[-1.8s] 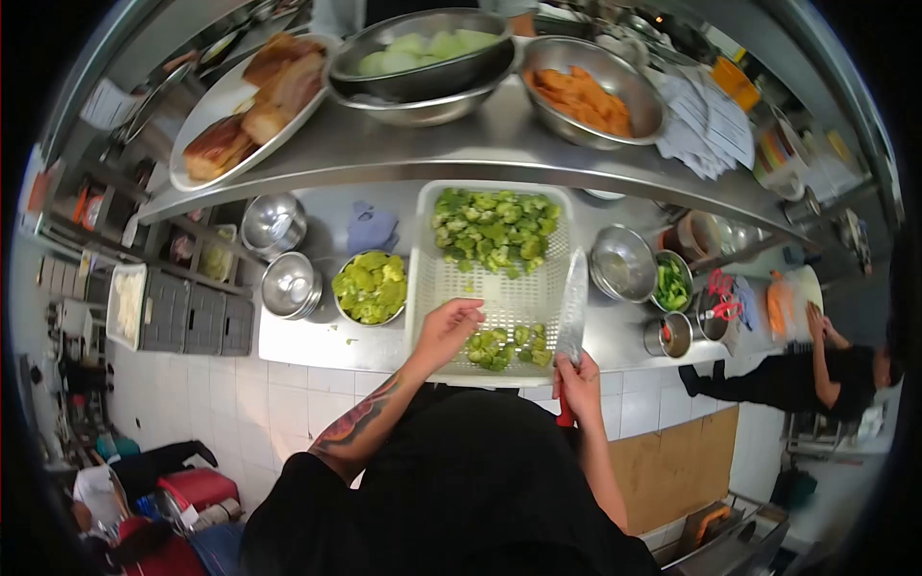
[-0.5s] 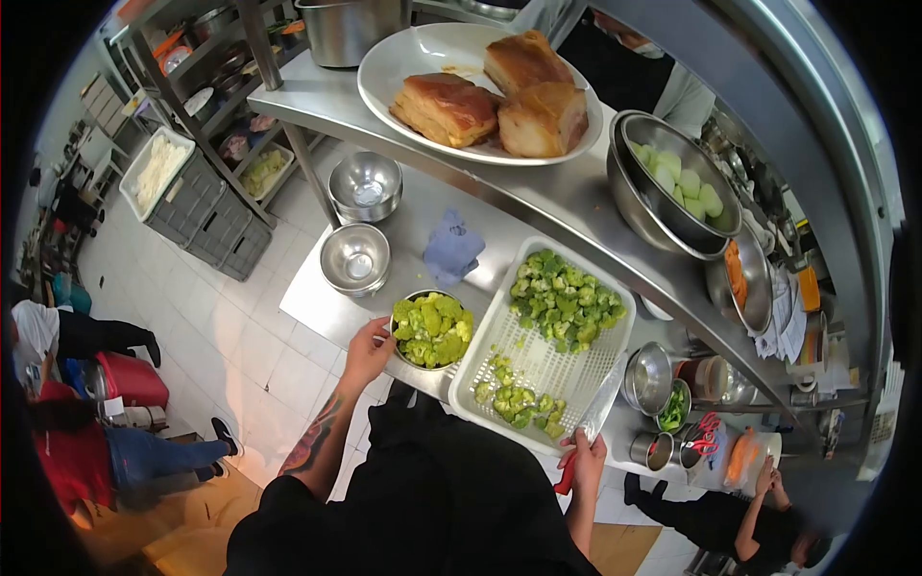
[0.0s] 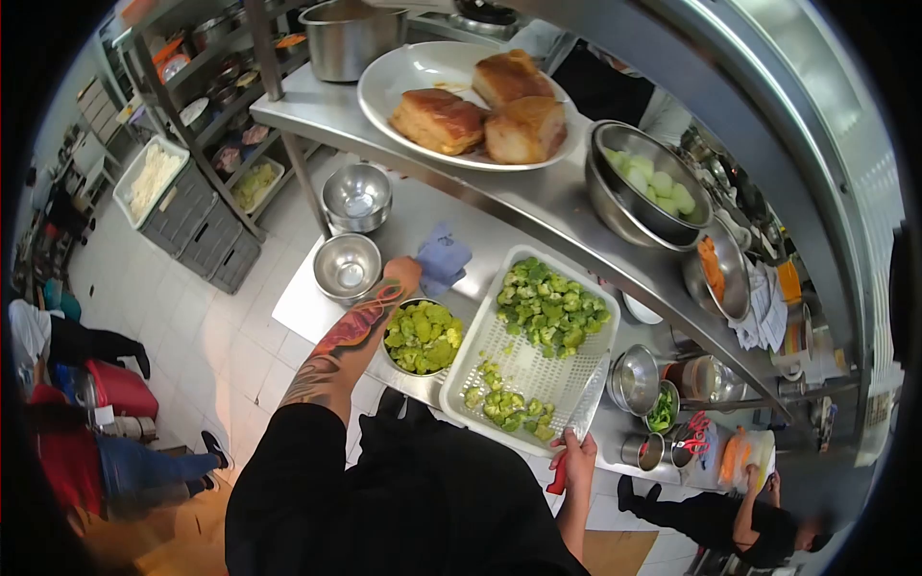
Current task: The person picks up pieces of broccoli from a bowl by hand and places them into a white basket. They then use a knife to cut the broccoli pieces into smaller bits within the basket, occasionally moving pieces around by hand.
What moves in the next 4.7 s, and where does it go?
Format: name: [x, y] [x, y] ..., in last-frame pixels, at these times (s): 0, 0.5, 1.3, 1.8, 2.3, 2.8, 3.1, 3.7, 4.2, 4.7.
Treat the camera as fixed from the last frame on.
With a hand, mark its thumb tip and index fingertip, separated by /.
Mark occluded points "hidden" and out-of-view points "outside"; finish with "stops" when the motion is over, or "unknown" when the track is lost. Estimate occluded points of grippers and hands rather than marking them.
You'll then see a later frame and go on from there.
left hand: [408, 271]/[409, 270] [406, 281]/[406, 276] [414, 313]/[416, 304] [376, 350]/[366, 305] [374, 328]/[379, 308] [367, 336]/[370, 332] [365, 335]/[368, 334] [372, 325]/[371, 318] [405, 332]/[410, 328] [502, 394]/[512, 390]

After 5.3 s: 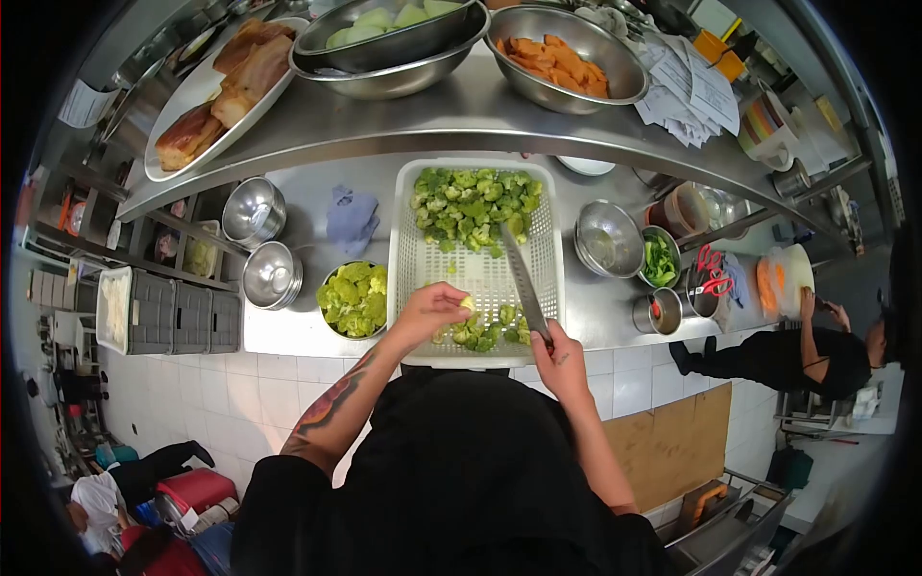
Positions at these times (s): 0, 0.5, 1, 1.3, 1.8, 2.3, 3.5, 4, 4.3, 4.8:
red-handled chef's knife: [529, 300] [557, 301] [575, 305] [567, 306] [572, 306] [564, 301] [349, 313] [553, 299] [554, 308] [559, 306]
broccoli floret: hidden hidden hidden hidden hidden [486, 292] [351, 329] [463, 300] hidden hidden
left hand: [464, 310]/[465, 301] [468, 287]/[469, 284] [450, 261]/[448, 253] [479, 286]/[482, 279] [489, 290]/[495, 281] [488, 295]/[488, 286] [339, 327]/[342, 328] [458, 303]/[464, 284] [496, 223]/[489, 214] [449, 265]/[455, 260]
right hand: [534, 331]/[538, 329] [546, 322]/[545, 320] [560, 323]/[558, 328] [555, 318]/[553, 323] [558, 319]/[555, 324] [553, 322]/[550, 326] [391, 323]/[386, 311] [540, 322]/[538, 327] [544, 328]/[540, 326] [546, 325]/[545, 333]

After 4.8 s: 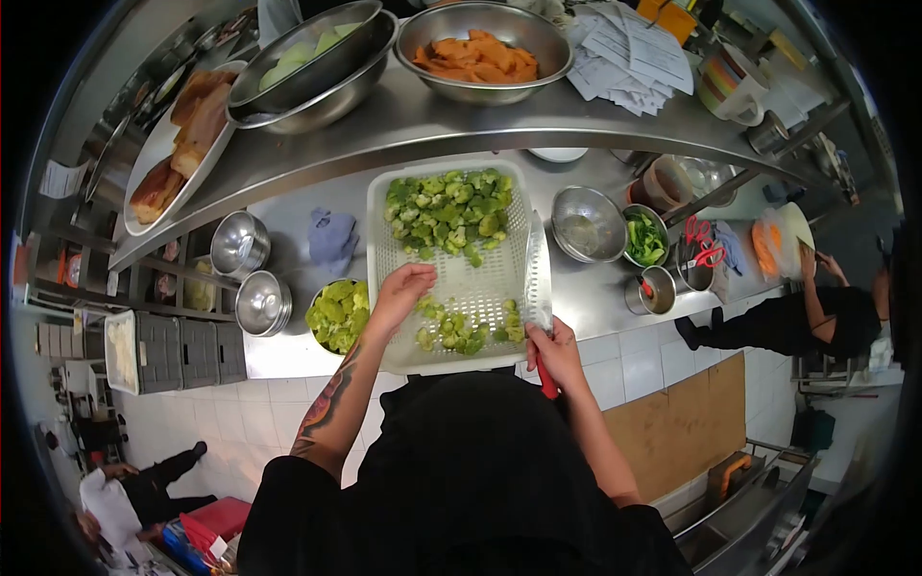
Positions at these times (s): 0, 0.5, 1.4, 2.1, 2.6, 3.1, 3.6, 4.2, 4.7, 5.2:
red-handled chef's knife: [539, 300] [538, 300] [541, 301] [427, 322] [464, 326] [531, 305] [549, 303] [534, 302] [447, 304] [456, 315]
broccoli floret: hidden hidden hidden hidden hidden hidden hidden [473, 311] [458, 324] [463, 333]
left hand: [426, 272]/[432, 266] [448, 326]/[465, 318] [437, 327]/[440, 312] [433, 322]/[439, 308] [432, 338]/[433, 332] [462, 220]/[467, 214] [473, 314]/[479, 301] [467, 309]/[478, 299] [456, 305]/[463, 297] [460, 314]/[466, 308]
right hand: [528, 320]/[528, 328] [528, 319]/[529, 327] [529, 320]/[528, 326] [470, 342]/[468, 323] [503, 356]/[505, 341] [524, 340]/[528, 338] [537, 327]/[536, 328] [529, 330]/[530, 327] [493, 330]/[490, 311] [496, 343]/[499, 331]

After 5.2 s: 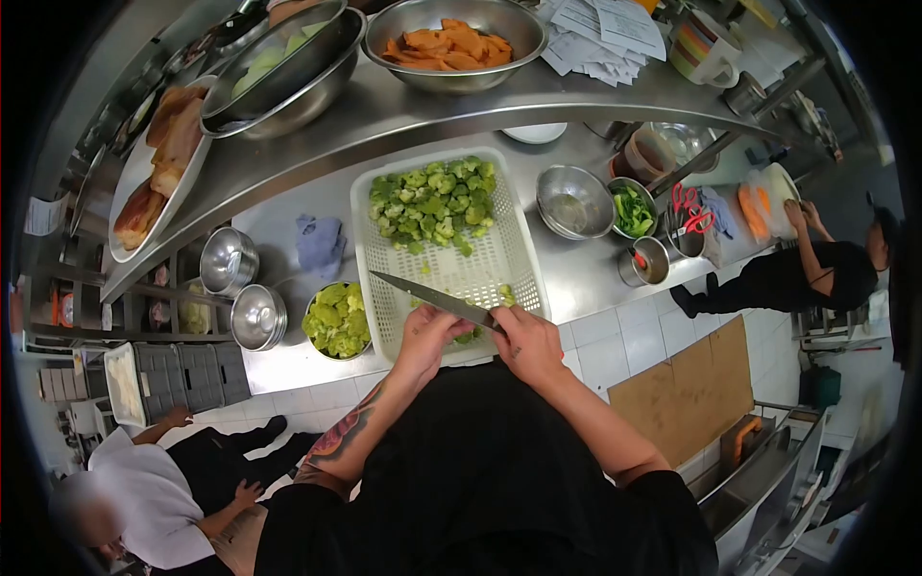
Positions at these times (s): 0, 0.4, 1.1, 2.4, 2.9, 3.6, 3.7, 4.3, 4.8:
red-handled chef's knife: [452, 305] [517, 301] [511, 286] [525, 285] [507, 279] [446, 315] [448, 314] [517, 294] [531, 297]
broccoli floret: [461, 323] [456, 292] hidden hidden hidden hidden hidden hidden hidden
broccoli floret: hidden hidden hidden [481, 322] [468, 320] [464, 306] [464, 304] [461, 292] hidden
left hand: [456, 304]/[462, 297] [451, 289]/[454, 279] [412, 281]/[417, 275] [476, 329]/[470, 316] [464, 326]/[462, 314] [460, 319]/[464, 310] [462, 319]/[467, 311] [457, 290]/[461, 281] [436, 227]/[437, 218]
right hand: [496, 329]/[497, 317] [524, 332]/[530, 328] [526, 328]/[537, 315] [525, 308]/[526, 310] [518, 318]/[521, 313] [497, 334]/[491, 318] [499, 334]/[493, 318] [529, 327]/[535, 320] [532, 326]/[539, 324]

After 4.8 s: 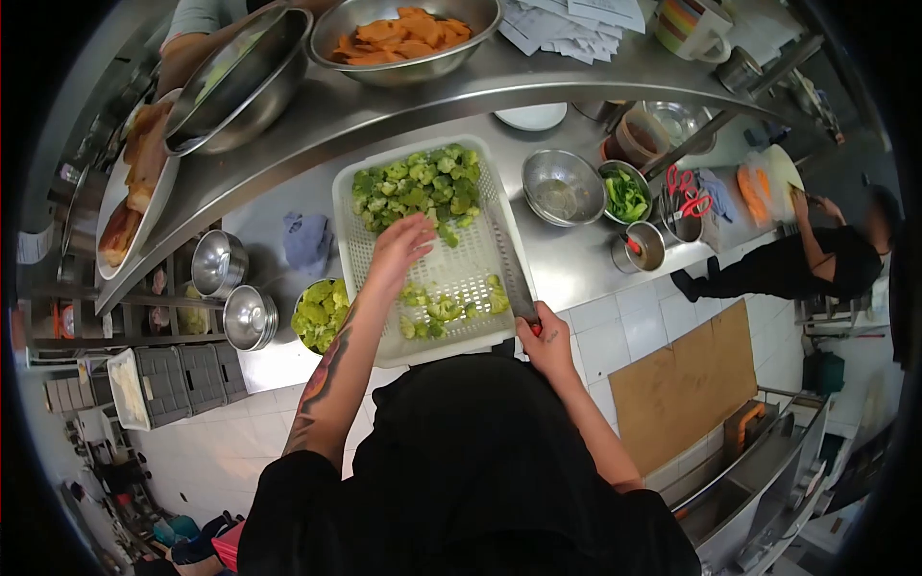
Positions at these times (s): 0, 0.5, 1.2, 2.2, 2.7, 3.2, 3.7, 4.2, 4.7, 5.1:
red-handled chef's knife: [519, 288] [524, 279] [525, 281] [523, 279] [524, 281] [416, 306] [427, 315] [511, 294] [521, 290] [529, 272]
broccoli floret: [498, 301] [500, 301] [441, 298] [328, 304] stops
broccoli floret: hidden hidden hidden hidden [434, 311] [427, 294] [420, 276] [413, 259] hidden hidden
left hand: [417, 220]/[419, 210] [488, 303]/[500, 290] [444, 308]/[449, 287] [381, 305]/[388, 287] [427, 319]/[434, 301] [429, 310]/[432, 291] [440, 315]/[449, 307] [413, 259]/[409, 251] [383, 230]/[386, 223] [421, 306]/[421, 305]
right hand: [520, 317]/[527, 316] [517, 308]/[519, 311] [518, 308]/[519, 307] [517, 310]/[518, 308] [519, 309]/[519, 309] [473, 319]/[468, 300] [483, 330]/[478, 315] [516, 327]/[525, 322] [522, 326]/[530, 325] [522, 300]/[524, 301]

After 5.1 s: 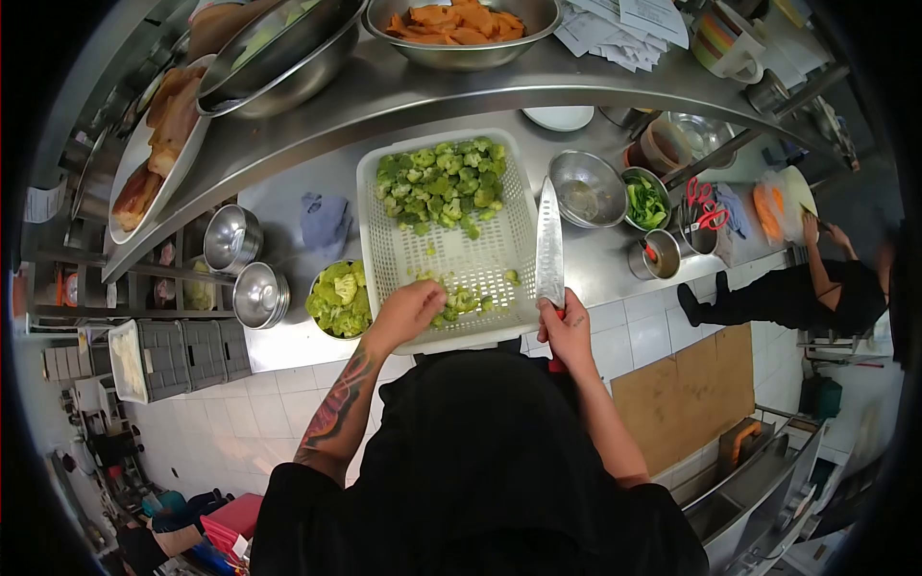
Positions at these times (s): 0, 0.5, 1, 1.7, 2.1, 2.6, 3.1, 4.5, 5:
red-handled chef's knife: [550, 269] [552, 268] [550, 269] [479, 292] [457, 297] [487, 293] [528, 280] stops
broccoli floret: hidden hidden hidden [466, 300] [474, 302] [484, 305] hidden hidden hidden
left hand: [440, 295]/[440, 294] [413, 299]/[416, 296] [448, 299]/[441, 293] [464, 301]/[463, 289] [476, 308]/[479, 297] [486, 305]/[481, 297] [435, 208]/[437, 198] [463, 281]/[467, 276] [498, 275]/[503, 268]
right hand: [542, 297]/[542, 298] [542, 295]/[544, 300] [540, 297]/[542, 298] [515, 318]/[514, 303] [507, 322]/[504, 302] [528, 328]/[530, 316] [531, 313]/[539, 312] stops

